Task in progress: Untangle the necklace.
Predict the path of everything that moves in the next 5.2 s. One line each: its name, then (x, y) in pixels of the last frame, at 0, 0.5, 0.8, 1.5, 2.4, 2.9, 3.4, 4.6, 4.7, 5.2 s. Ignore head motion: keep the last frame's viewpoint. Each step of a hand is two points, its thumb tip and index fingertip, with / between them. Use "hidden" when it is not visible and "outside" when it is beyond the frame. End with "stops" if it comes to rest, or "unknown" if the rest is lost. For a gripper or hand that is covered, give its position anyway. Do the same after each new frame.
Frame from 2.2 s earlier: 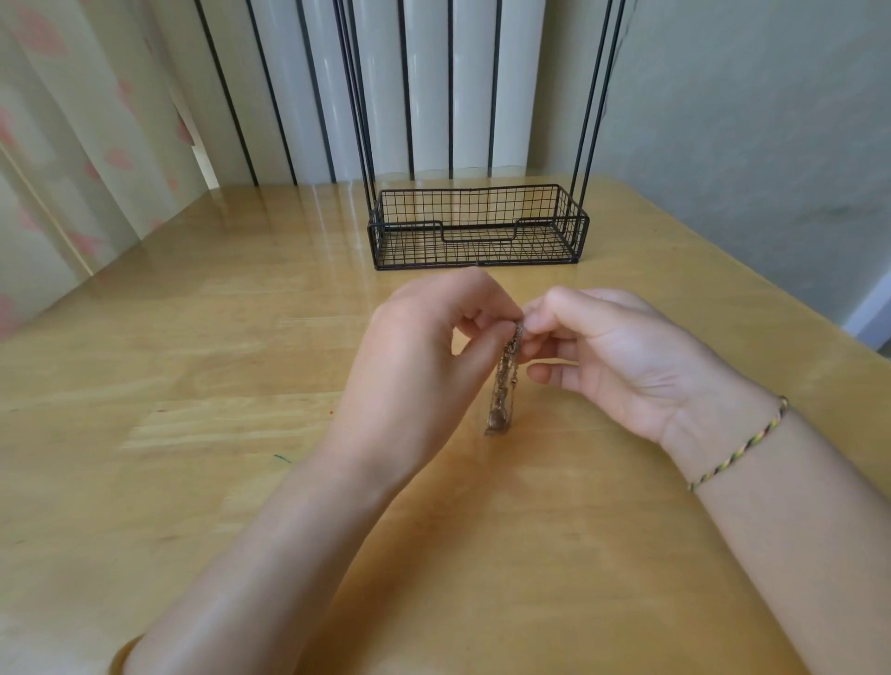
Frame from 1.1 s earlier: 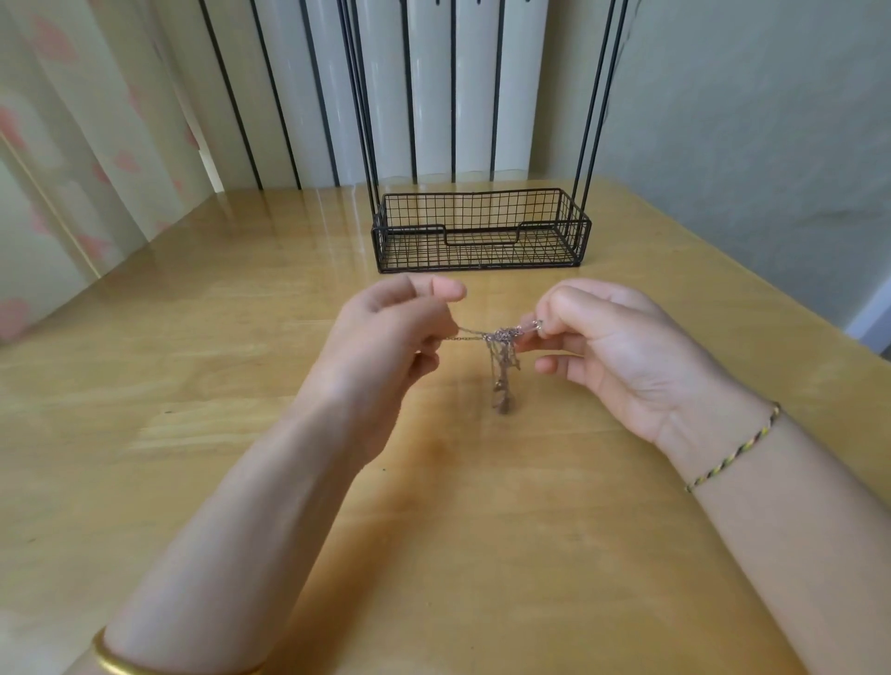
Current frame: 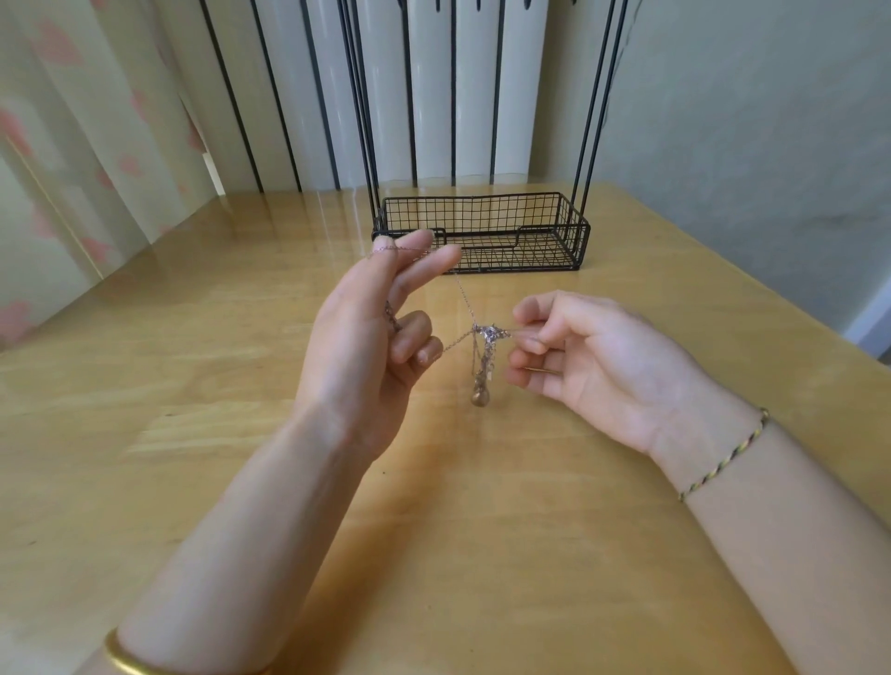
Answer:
tangled chain necklace: (484, 342) (482, 355) (488, 362) (530, 357) (514, 380) (504, 380) (502, 380) (502, 321) (498, 313) (506, 321)
left hand: (394, 240)/(434, 234) (405, 237)/(452, 242) (413, 254)/(455, 257) (431, 292)/(449, 264) (467, 341)/(462, 353) (392, 275)/(402, 296) (402, 258)/(415, 279) (537, 396)/(483, 338) (537, 389)/(480, 335) (505, 348)/(468, 316)
right hand: (531, 342)/(514, 322) (530, 318)/(542, 314) (546, 288)/(563, 283) (562, 248)/(540, 239) (586, 282)/(575, 233) (518, 361)/(495, 341) (520, 361)/(508, 360) (565, 253)/(552, 255) (563, 253)/(550, 257) (548, 253)/(537, 260)

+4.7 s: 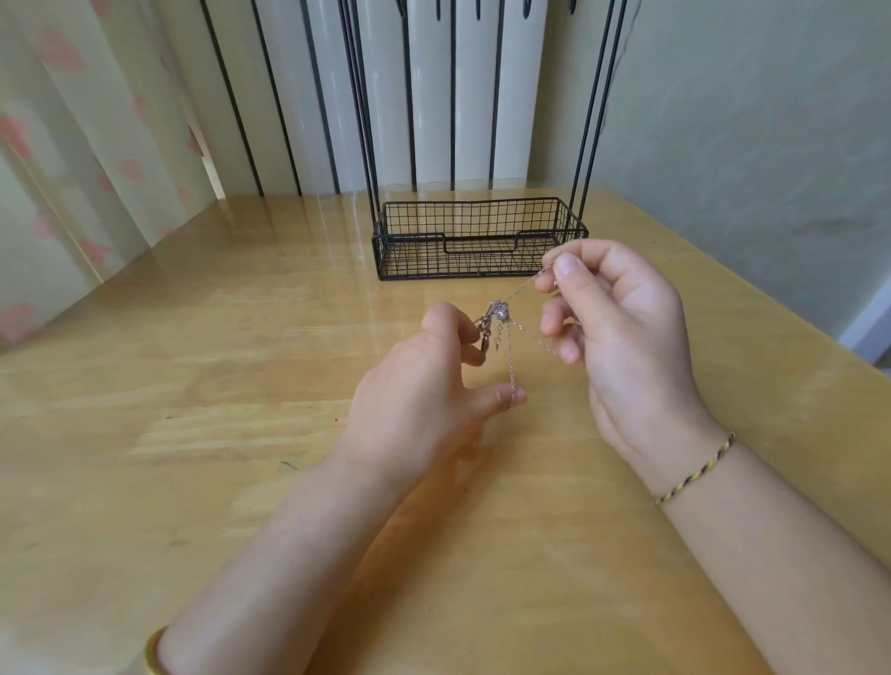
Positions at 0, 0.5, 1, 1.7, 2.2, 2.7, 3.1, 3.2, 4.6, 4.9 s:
tangled chain necklace: (497, 317) (505, 325) (501, 327) (489, 334) (478, 338) (444, 324) (454, 322) (455, 320) (469, 314) (468, 313)
left hand: (535, 392)/(478, 339) (503, 351)/(467, 320) (492, 345)/(486, 341) (472, 320)/(467, 327) (434, 304)/(446, 305) (413, 282)/(414, 281) (424, 275)/(427, 278) (426, 275)/(428, 278) (409, 292)/(414, 295) (411, 278)/(416, 283)
right hand: (561, 258)/(548, 262) (546, 258)/(535, 266) (545, 262)/(536, 268) (555, 280)/(543, 281) (538, 303)/(527, 280) (519, 335)/(504, 323) (491, 321)/(486, 330) (489, 329)/(481, 330) (534, 317)/(544, 316) (493, 324)/(493, 318)

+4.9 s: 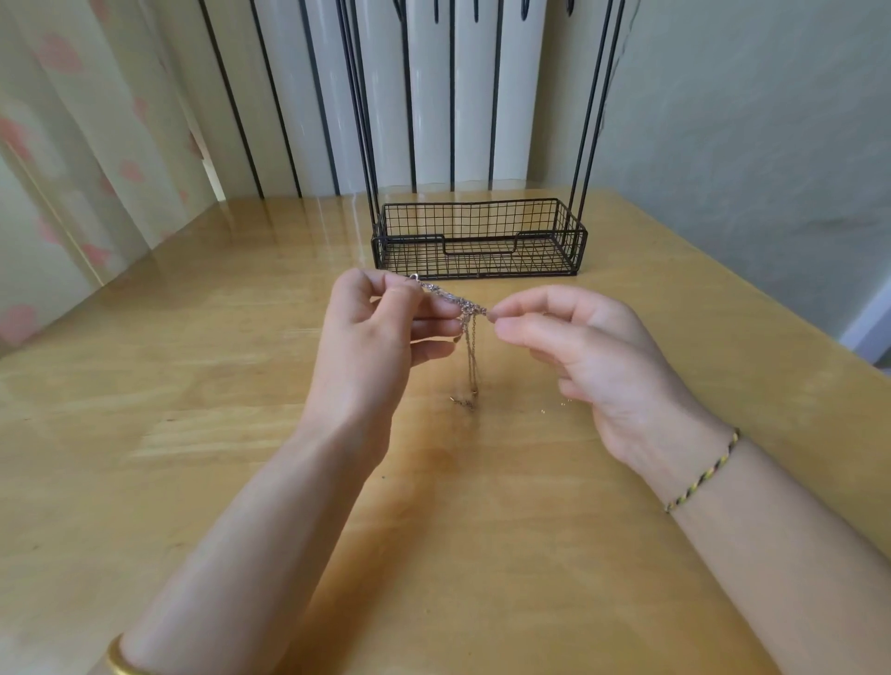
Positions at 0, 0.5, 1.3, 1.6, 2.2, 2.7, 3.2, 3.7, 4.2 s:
tangled chain necklace: (468, 315) (472, 324) (478, 312) (492, 303) (487, 336) (482, 338) (458, 325) (464, 330) (464, 339)
left hand: (410, 280)/(415, 285) (419, 282)/(422, 281) (419, 282)/(425, 286) (429, 305)/(432, 305) (454, 353)/(481, 324) (498, 331)/(492, 338) (442, 292)/(442, 304) (429, 295)/(438, 303) (441, 297)/(450, 305)
right hand: (492, 325)/(493, 320) (477, 321)/(482, 329) (498, 314)/(498, 319) (528, 298)/(523, 301) (513, 300)/(507, 302) (488, 312)/(485, 317) (509, 331)/(505, 319) (544, 344)/(517, 339) (529, 320)/(496, 296)

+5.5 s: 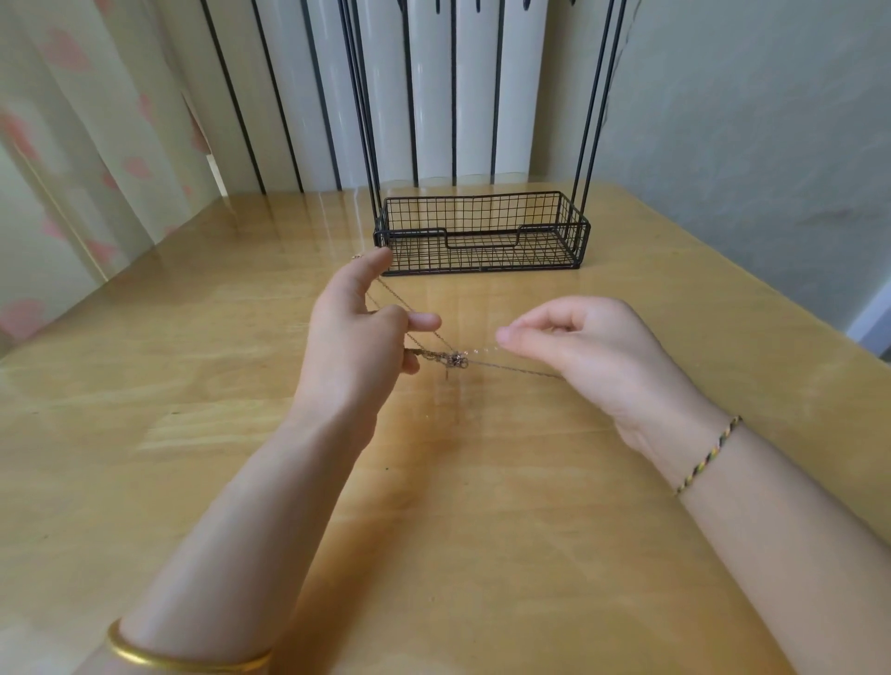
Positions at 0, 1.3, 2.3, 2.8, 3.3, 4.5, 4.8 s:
tangled chain necklace: (455, 359) (455, 357) (471, 331) (467, 331) (478, 335) stops
left hand: (391, 314)/(383, 235) (426, 322)/(422, 328) (464, 336)/(477, 323) (462, 322)/(465, 310) (470, 331)/(474, 332) (468, 310)/(472, 314) (474, 317)/(478, 314)
right hand: (490, 333)/(500, 338) (516, 275)/(520, 318) (553, 265)/(551, 316) (477, 350)/(495, 343) (499, 303)/(507, 313) (480, 319)/(484, 313) (484, 315)/(482, 312)

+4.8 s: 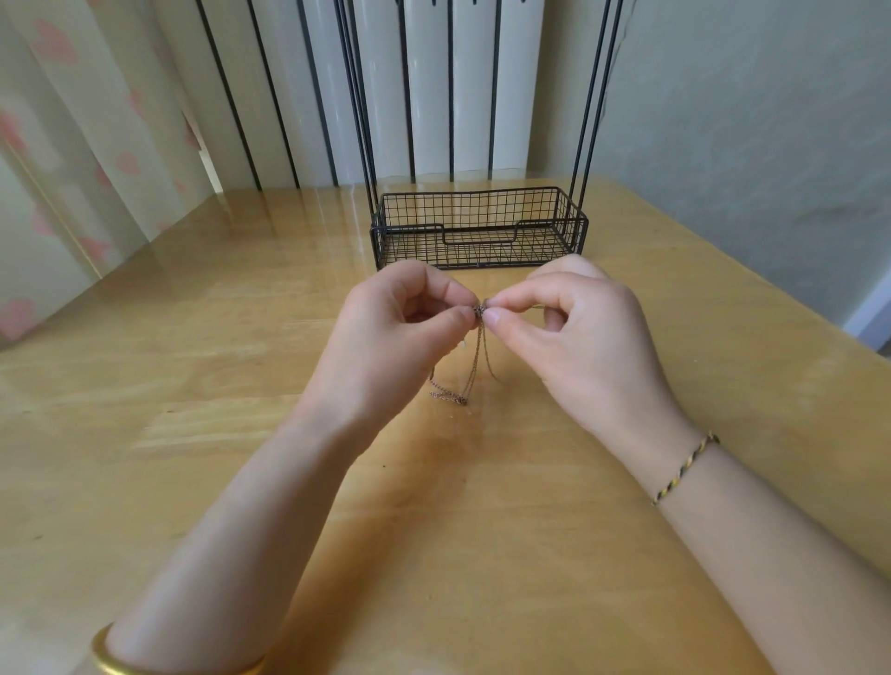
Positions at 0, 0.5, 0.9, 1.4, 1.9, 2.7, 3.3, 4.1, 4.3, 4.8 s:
tangled chain necklace: (479, 326) (482, 328) (482, 334) (480, 339) (476, 334) (479, 321) (485, 331) (496, 332) (496, 331) (480, 320)
left hand: (471, 313)/(476, 310) (476, 322)/(465, 320) (472, 323)/(480, 322) (477, 315)/(478, 318) (460, 307)/(461, 317) (476, 316)/(473, 323) (481, 322)/(486, 328) (489, 327)/(497, 330) (485, 314)/(487, 325) (465, 297)/(481, 298)
right hand: (481, 311)/(480, 308) (489, 312)/(484, 309) (496, 316)/(497, 319) (493, 315)/(494, 318) (496, 308)/(497, 312) (504, 319)/(498, 309) (493, 316)/(490, 323) (501, 324)/(512, 332) (503, 322)/(508, 331) (511, 317)/(521, 318)

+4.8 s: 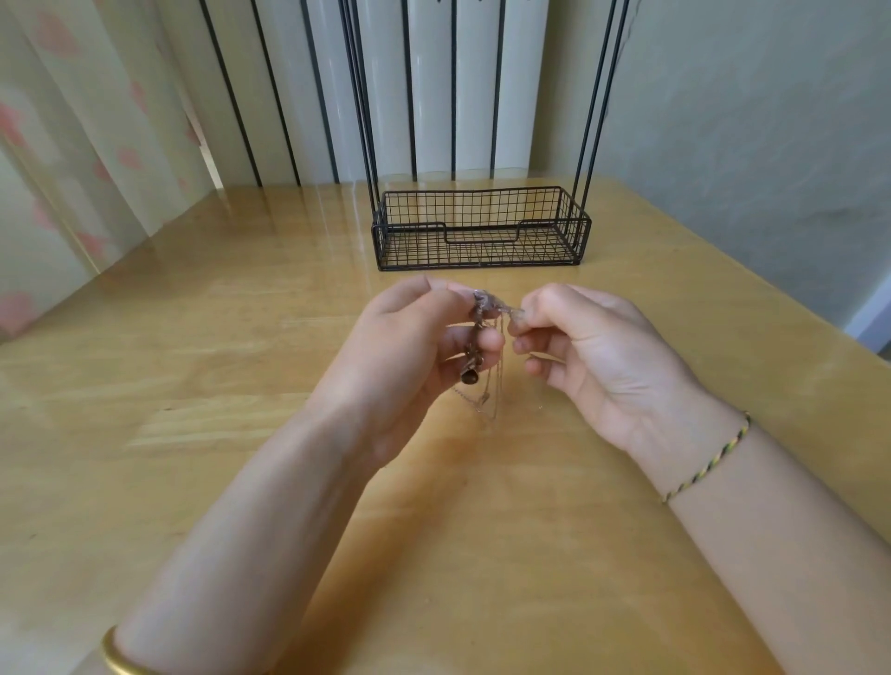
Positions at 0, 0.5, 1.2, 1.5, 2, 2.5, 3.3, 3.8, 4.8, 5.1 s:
tangled chain necklace: (483, 320) (482, 336) (477, 340) (474, 316) (472, 324) (472, 330) (456, 331) (456, 339) (455, 344) (419, 347)
left hand: (469, 297)/(485, 298) (465, 322)/(505, 315) (457, 307)/(467, 308) (455, 292)/(463, 291) (449, 295)/(450, 304) (447, 287)/(457, 284) (427, 289)/(435, 281) (395, 252)/(432, 265) (369, 222)/(432, 255) (331, 249)/(360, 249)
right hand: (514, 317)/(524, 318) (515, 324)/(527, 325) (512, 356)/(484, 349) (522, 352)/(528, 342) (520, 309)/(537, 310) (516, 319)/(523, 311) (524, 294)/(550, 301) (530, 307)/(541, 311) (573, 260)/(595, 304) (549, 297)/(525, 316)

